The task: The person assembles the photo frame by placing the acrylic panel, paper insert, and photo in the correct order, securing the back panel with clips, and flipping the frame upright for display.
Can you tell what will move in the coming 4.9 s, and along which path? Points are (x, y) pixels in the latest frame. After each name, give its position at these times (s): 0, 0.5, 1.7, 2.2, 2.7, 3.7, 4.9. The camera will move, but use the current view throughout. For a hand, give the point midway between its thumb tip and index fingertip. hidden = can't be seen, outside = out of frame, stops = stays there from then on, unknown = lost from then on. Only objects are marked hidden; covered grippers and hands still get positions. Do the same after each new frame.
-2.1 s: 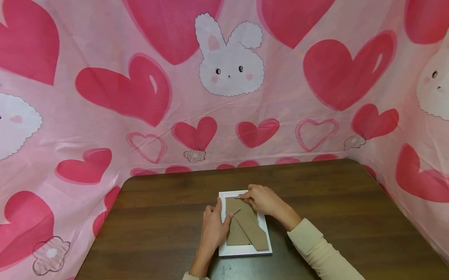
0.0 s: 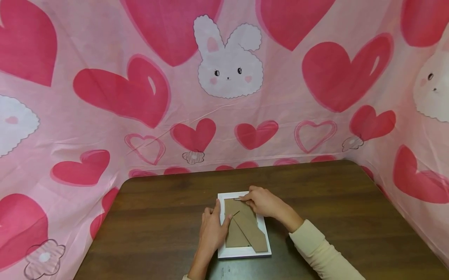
yellow-handled screwdriver: (244, 200) (243, 201) (243, 200) (233, 211) stops
right hand: (243, 203) (244, 204) (243, 204) (233, 214) stops

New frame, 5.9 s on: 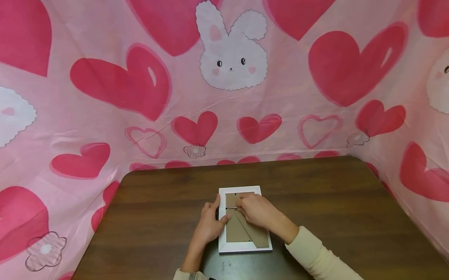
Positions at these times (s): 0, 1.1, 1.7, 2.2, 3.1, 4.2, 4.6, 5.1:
yellow-handled screwdriver: (236, 208) (253, 202) (266, 214) (267, 218) stops
right hand: (239, 212) (253, 208) (267, 219) (268, 223) stops

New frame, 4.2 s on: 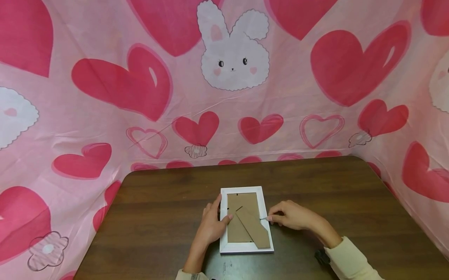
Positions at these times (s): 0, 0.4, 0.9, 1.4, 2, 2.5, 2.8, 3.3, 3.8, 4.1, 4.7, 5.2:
yellow-handled screwdriver: (269, 219) (268, 219) (268, 219) (266, 220) (268, 221) (266, 220) (267, 221) (266, 220) (259, 229) (255, 229) (257, 242) (258, 241)
right hand: (270, 224) (269, 225) (268, 226) (269, 227) (271, 226) (270, 228) (270, 228) (269, 229) (262, 236) (260, 235) (259, 243) (259, 244)

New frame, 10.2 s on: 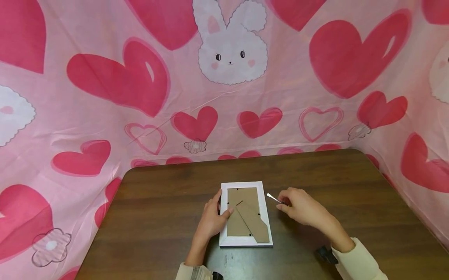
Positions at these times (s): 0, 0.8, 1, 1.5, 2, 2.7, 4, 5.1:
photo frame: (244, 213) (244, 213) (244, 213) (244, 213) (244, 213) (244, 214) (246, 214) (239, 203)
yellow-handled screwdriver: (281, 202) (314, 201) stops
left hand: (226, 201) (227, 201) (226, 201) (226, 202) (225, 204) (226, 208) (242, 199) (221, 197)
right hand: (279, 210) (310, 198) (310, 197) (310, 196) (284, 197) (265, 205) (249, 200) (257, 201)

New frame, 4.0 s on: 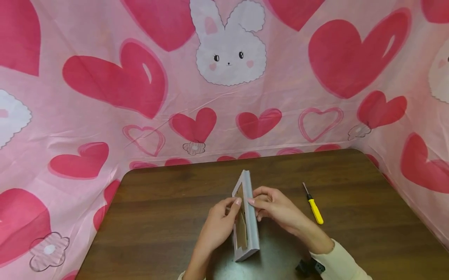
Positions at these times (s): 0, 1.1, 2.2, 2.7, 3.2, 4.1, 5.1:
photo frame: (246, 216) (238, 205) (253, 211) stops
left hand: (241, 201) (221, 199) (233, 207) (233, 206) (233, 206) (234, 207) (216, 190)
right hand: (249, 202) (256, 202) (270, 208) (270, 211) (270, 210) (271, 210) (287, 180)

